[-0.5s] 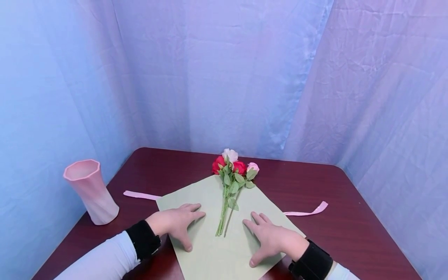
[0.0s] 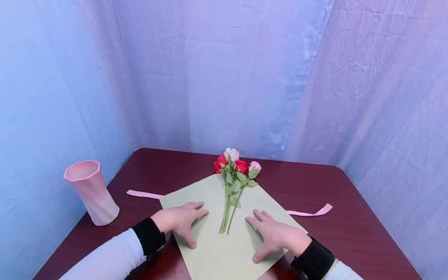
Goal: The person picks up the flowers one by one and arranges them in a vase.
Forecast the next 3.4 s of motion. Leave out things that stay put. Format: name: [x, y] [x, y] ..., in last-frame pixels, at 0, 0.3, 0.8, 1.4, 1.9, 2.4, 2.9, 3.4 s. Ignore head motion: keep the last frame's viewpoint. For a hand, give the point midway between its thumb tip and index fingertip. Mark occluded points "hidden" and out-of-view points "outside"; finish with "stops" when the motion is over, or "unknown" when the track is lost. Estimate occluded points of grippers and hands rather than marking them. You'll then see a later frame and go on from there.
pink rose: [247, 181] [247, 182] [244, 184] [242, 186] stops
white rose: [232, 156] [231, 157] [230, 157] [228, 158] [226, 158] stops

